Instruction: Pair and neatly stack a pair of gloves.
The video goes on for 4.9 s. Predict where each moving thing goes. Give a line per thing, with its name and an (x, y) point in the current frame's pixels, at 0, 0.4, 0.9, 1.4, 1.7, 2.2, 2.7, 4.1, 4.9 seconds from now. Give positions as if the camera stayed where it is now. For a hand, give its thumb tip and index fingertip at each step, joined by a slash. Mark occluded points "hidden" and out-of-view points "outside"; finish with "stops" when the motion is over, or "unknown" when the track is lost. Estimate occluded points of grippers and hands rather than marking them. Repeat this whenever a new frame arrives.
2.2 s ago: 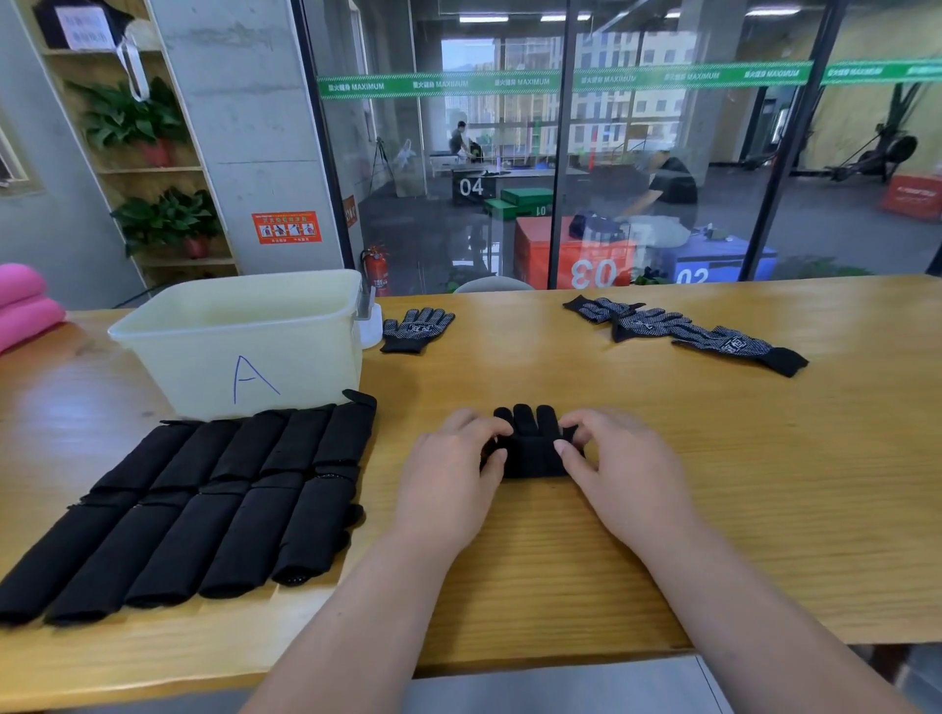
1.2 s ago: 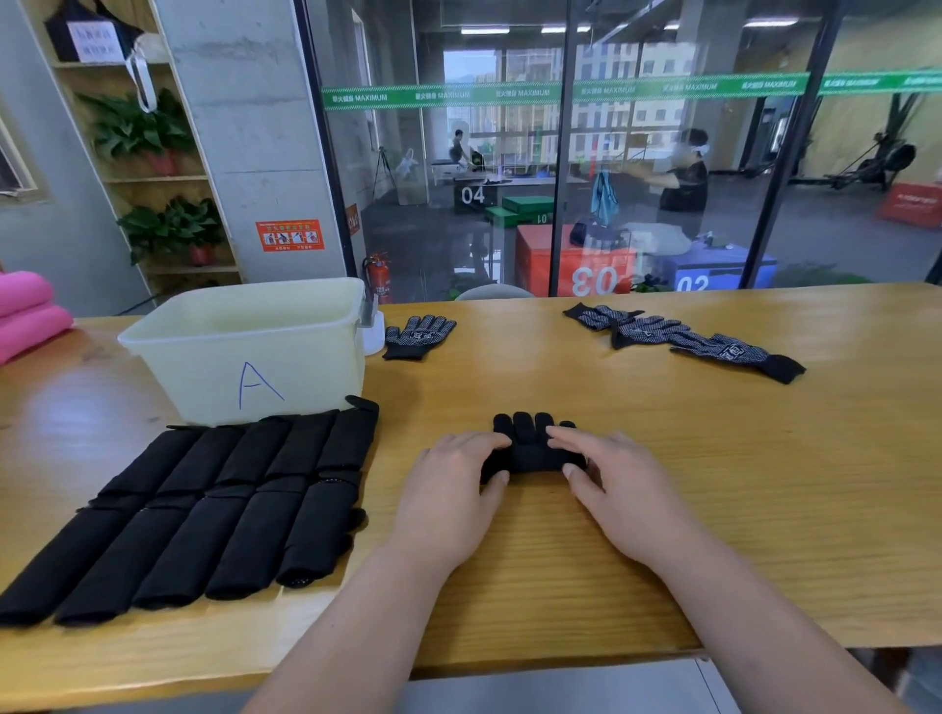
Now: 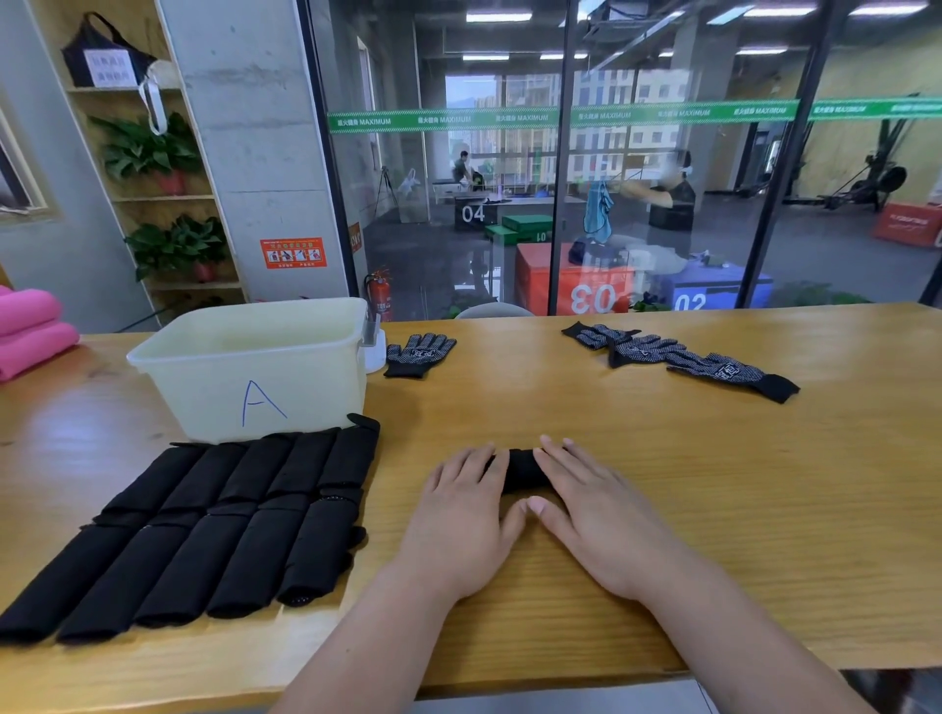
rolled pair of black gloves: (523, 470) (528, 467) (525, 489) (515, 489) (483, 492) (406, 467) (376, 457) hidden (397, 454)
black glove with dotted palm: (419, 353) (419, 353) (419, 353) (419, 353) (419, 353) (419, 353) (419, 353) (419, 353) (470, 362)
left hand: (524, 496)/(505, 445) (523, 501)/(518, 442) (515, 486)/(505, 445) (510, 479)/(502, 438) (452, 482)/(444, 442) (364, 461)/(354, 427) (359, 471)/(350, 430) (479, 405)/(452, 373) (525, 399)/(494, 390)
right hand: (534, 496)/(537, 441) (544, 490)/(539, 441) (544, 487)/(532, 460) (531, 498)/(520, 449) (494, 500)/(484, 450) (413, 471)/(415, 427) (378, 462)/(388, 420) (519, 402)/(531, 377) (532, 396)/(538, 372)

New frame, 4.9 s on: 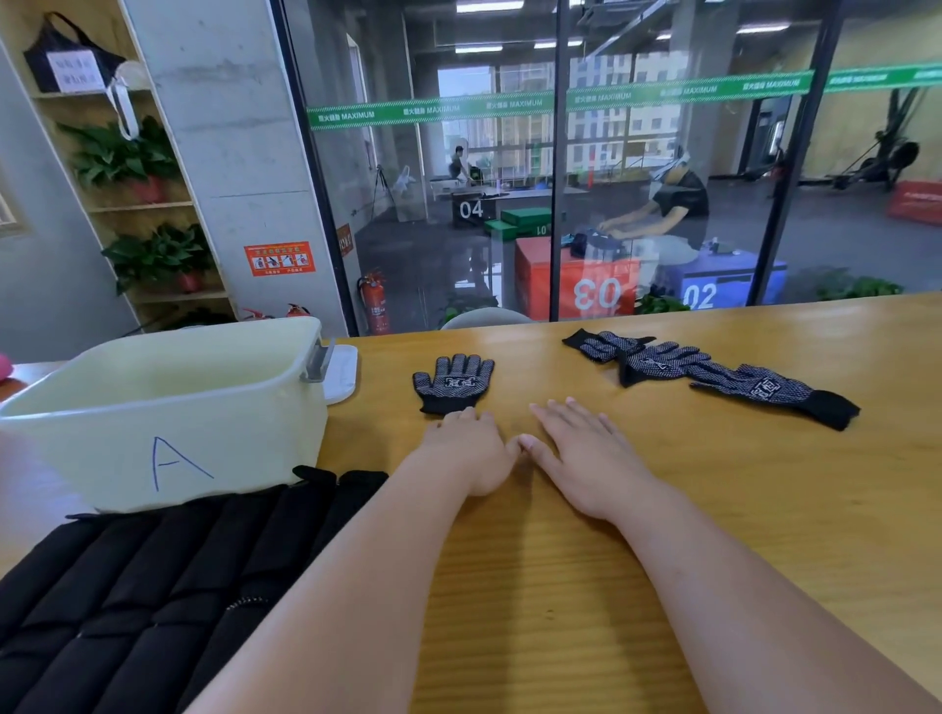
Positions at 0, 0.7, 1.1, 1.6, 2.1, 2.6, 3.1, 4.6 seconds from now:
black glove with dotted palm: (453, 386) (517, 398) (548, 414) (546, 412) (544, 426) (547, 483) (589, 529) (514, 491)
black glove with dotted palm: (770, 390) (770, 390) (774, 390) (716, 410) (666, 449) (659, 465) (626, 452) (651, 492)
left hand: (519, 436)/(482, 421) (565, 456)/(535, 415) (585, 466)/(575, 427) (579, 466)/(562, 428) (576, 490)/(560, 449) (560, 565)/(572, 528) (562, 545)/(584, 498) (516, 524)/(519, 479)
right hand: (526, 434)/(534, 400) (615, 410)/(634, 383) (668, 390)/(700, 385) (635, 420)/(649, 398) (629, 483)/(631, 456) (657, 506)/(657, 495) (583, 551)/(582, 480) (629, 505)/(638, 475)

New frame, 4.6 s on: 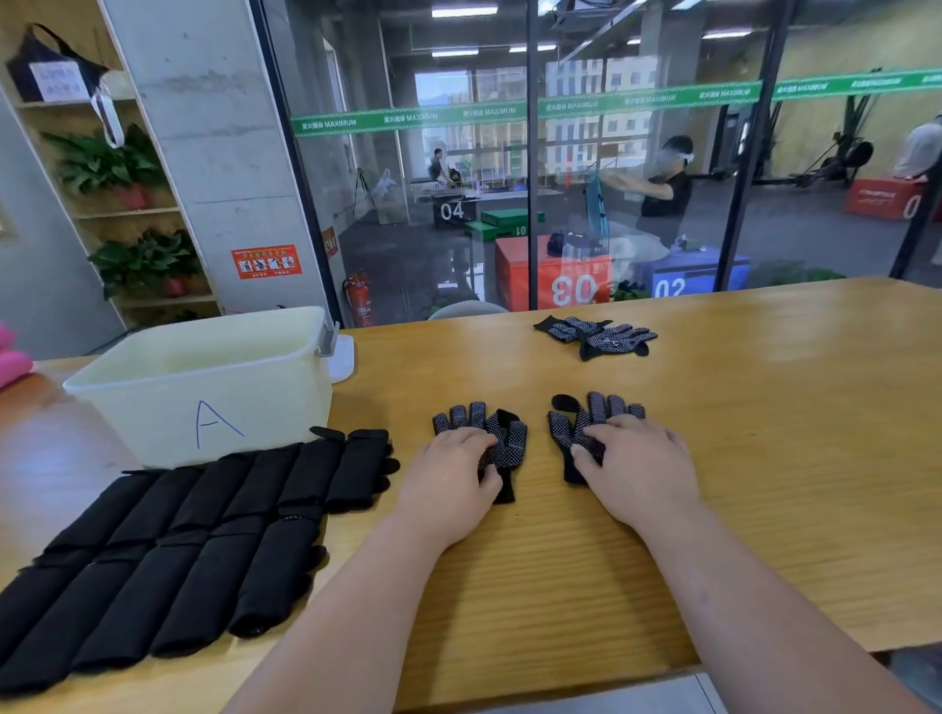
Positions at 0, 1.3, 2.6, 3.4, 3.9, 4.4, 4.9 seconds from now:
black glove with dotted palm: (490, 442) (491, 464) (491, 460) (461, 474) stops
black glove with dotted palm: (592, 428) (607, 430) (581, 458) (591, 479) (579, 470) (562, 462) (560, 451)
left hand: (491, 460)/(493, 428) (497, 463)/(473, 419) (532, 465)/(499, 420) (519, 521)/(514, 469) (488, 503)/(494, 483) (482, 501)/(479, 498) (472, 491)/(471, 474)
right hand: (577, 441)/(587, 422) (515, 445)/(511, 424) (544, 436)/(566, 404) (564, 472)/(563, 491) (558, 493)/(555, 489) (559, 496)/(549, 479) (486, 514)/(508, 499)

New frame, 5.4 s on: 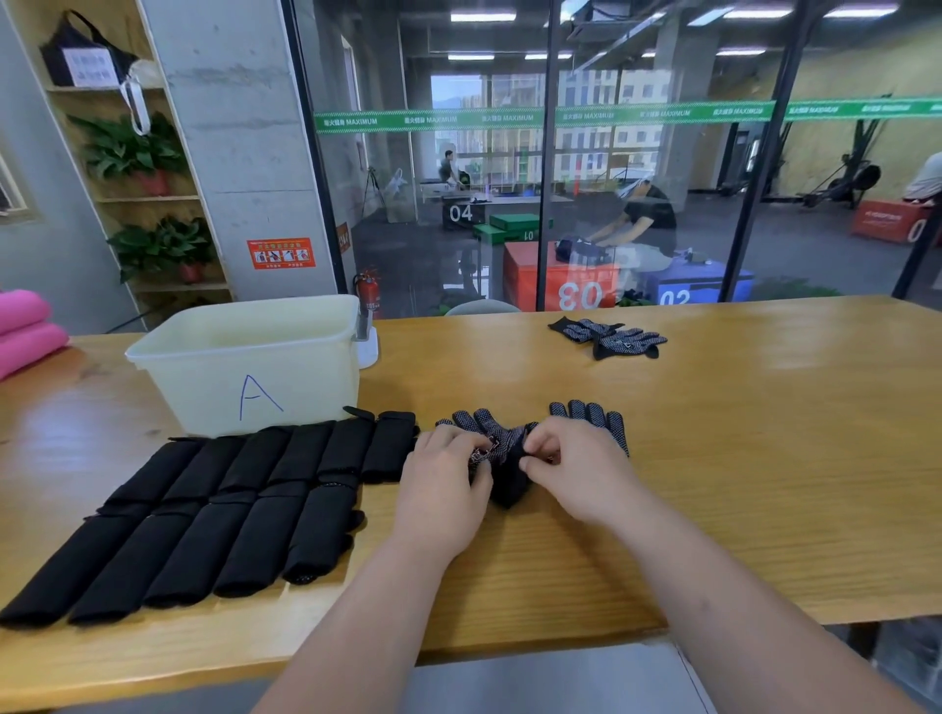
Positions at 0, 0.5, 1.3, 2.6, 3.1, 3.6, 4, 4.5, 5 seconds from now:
black glove with dotted palm: (496, 449) (586, 451) (582, 394) (538, 432) (533, 440) (534, 441) (536, 442) (531, 446) (525, 462)
black glove with dotted palm: (592, 425) (592, 425) (564, 487) (536, 484) (536, 484) (536, 484) hidden hidden hidden
left hand: (484, 460)/(488, 443) (551, 503)/(560, 470) (545, 500)/(542, 504) (519, 482)/(485, 409) (525, 488)/(480, 406) (530, 488)/(479, 406) (527, 487)/(496, 415) (529, 480)/(502, 437) (533, 486)/(493, 432)
right hand: (519, 461)/(526, 454) (630, 440)/(634, 414) (603, 345)/(608, 322) (558, 446)/(546, 437) (562, 475)/(548, 463) (558, 473)/(550, 459) (561, 487)/(550, 478) (547, 479)/(540, 464) (509, 428)/(519, 396)

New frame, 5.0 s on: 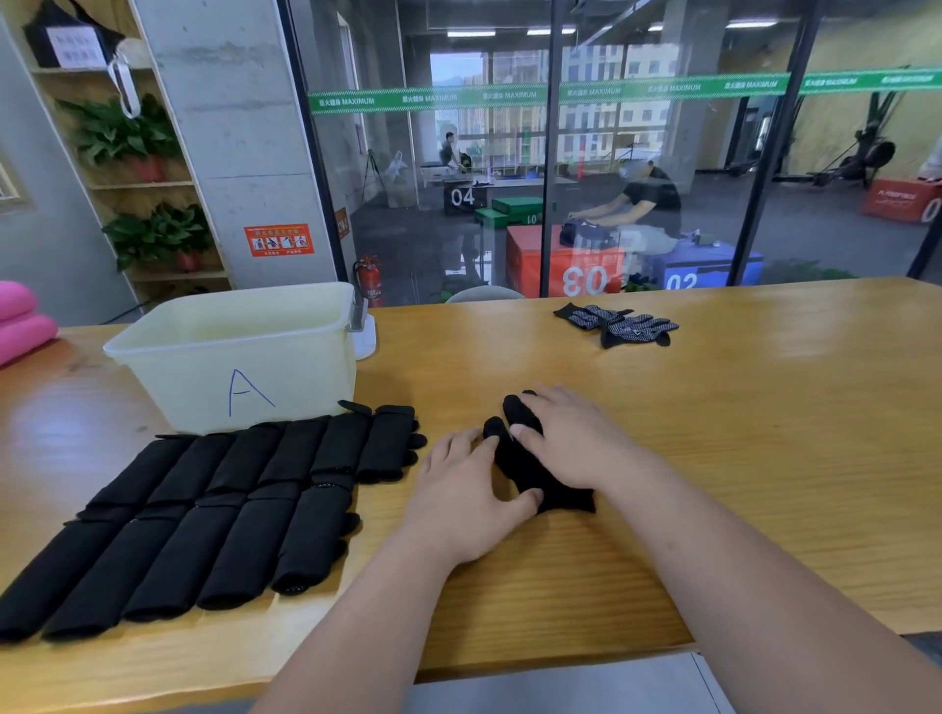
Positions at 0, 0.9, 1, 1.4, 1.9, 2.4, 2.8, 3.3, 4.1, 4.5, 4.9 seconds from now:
left hand: (539, 486)/(496, 428) (492, 449)/(489, 421) (496, 456)/(495, 427) (534, 478)/(509, 429) (533, 477)/(518, 432) (540, 507)/(533, 491) (528, 492)/(525, 495) (531, 493)/(528, 468) (524, 474)/(518, 450) (516, 469)/(520, 467) (529, 478)/(526, 453)
right hand: (513, 424)/(524, 389) (490, 437)/(507, 399) (498, 447)/(509, 407) (553, 464)/(557, 421) (568, 469)/(562, 434) (561, 512)/(563, 496) (562, 502)/(564, 488) (566, 481)/(568, 475) (567, 475)/(577, 455) (573, 472)/(569, 469) (562, 479)/(563, 459)

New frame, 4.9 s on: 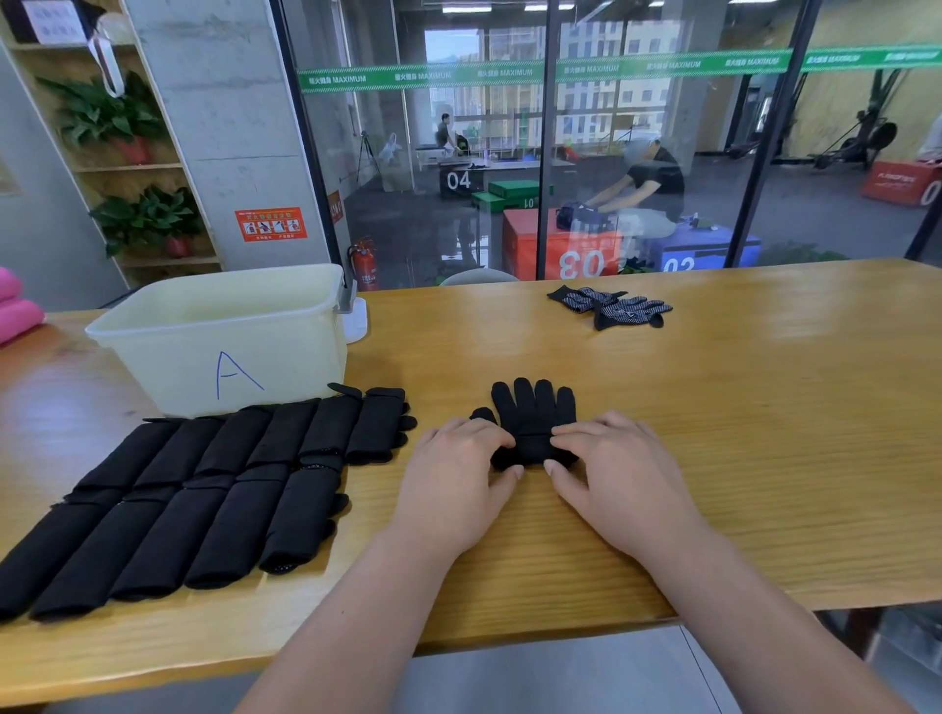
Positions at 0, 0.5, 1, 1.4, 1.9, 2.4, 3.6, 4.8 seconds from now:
black glove with dotted palm: (531, 425) (533, 426) (534, 438) (533, 435) (532, 432) (531, 448) (533, 460) (475, 491)
black glove with dotted palm: (531, 449) (532, 441) (534, 446) (533, 444) (532, 438) (531, 448) (533, 460) (475, 491)
left hand: (518, 458)/(516, 433) (503, 443)/(505, 417) (502, 437)/(511, 415) (512, 446)/(513, 425) (503, 441)/(503, 409) (496, 431)/(496, 407) (519, 452)/(507, 410) (437, 499)/(429, 439)
right hand: (552, 459)/(553, 439) (566, 445)/(557, 424) (569, 440)/(570, 418) (573, 452)/(558, 436) (568, 445)/(555, 412) (566, 431)/(576, 417) (552, 457)/(538, 444) (482, 506)/(476, 444)

